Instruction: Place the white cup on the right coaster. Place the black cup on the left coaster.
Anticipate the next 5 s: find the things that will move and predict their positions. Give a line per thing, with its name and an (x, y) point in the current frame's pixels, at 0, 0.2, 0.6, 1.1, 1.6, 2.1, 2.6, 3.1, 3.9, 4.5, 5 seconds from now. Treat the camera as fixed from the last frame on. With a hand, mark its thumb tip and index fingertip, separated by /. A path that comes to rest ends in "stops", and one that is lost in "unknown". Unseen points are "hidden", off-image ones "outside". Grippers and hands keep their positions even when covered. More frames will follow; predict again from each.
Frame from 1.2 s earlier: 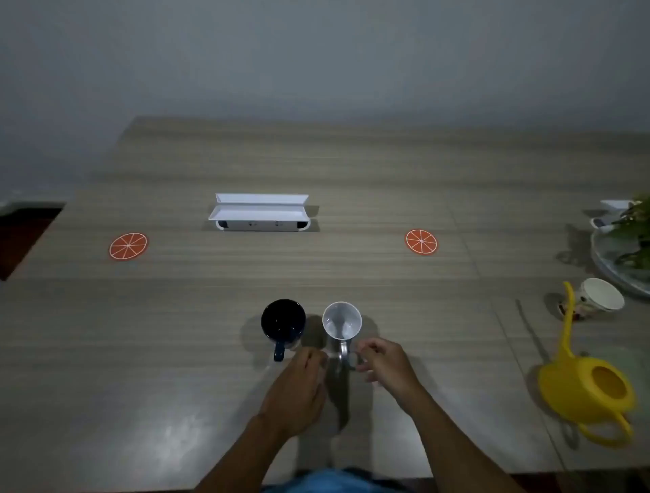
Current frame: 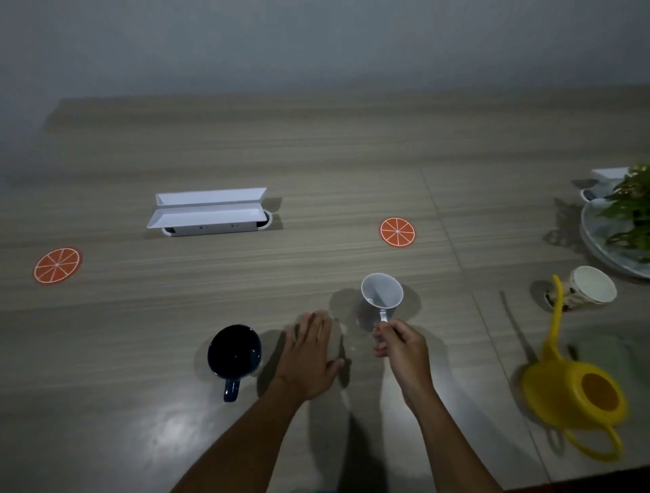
white cup: (381, 298) (395, 275) (400, 243) (409, 214) (407, 212) (408, 216) stops
left hand: (343, 356)/(327, 311) (348, 319)/(335, 282) (351, 300)/(338, 273) (350, 302)/(337, 275) (350, 303)/(337, 275) (351, 303)/(337, 275) (350, 302)/(336, 275) (350, 301)/(337, 275) (271, 410)/(276, 387) (230, 388)/(231, 385) (232, 383)/(246, 396)
right hand: (382, 327)/(373, 332) (398, 301)/(389, 305) (405, 266)/(397, 264) (414, 238)/(406, 236) (412, 233)/(405, 231) (412, 236)/(405, 233) (411, 236)/(404, 232) (409, 269)/(409, 258) (337, 387)/(353, 353) (328, 393)/(349, 360) (324, 396)/(343, 363)

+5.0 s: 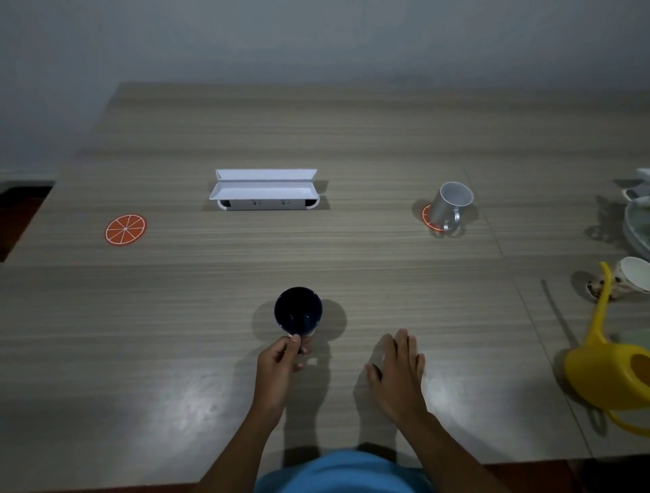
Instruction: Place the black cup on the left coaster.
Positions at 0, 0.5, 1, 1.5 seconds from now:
black cup: (299, 313) (219, 300) (121, 245) (110, 222)
left hand: (295, 339)/(306, 352) (209, 323)/(220, 337) (111, 263)/(124, 271) (100, 237)/(113, 239)
right hand: (373, 362)/(389, 334) (287, 342)/(294, 312) (192, 300)/(209, 267) (196, 302)/(212, 269)

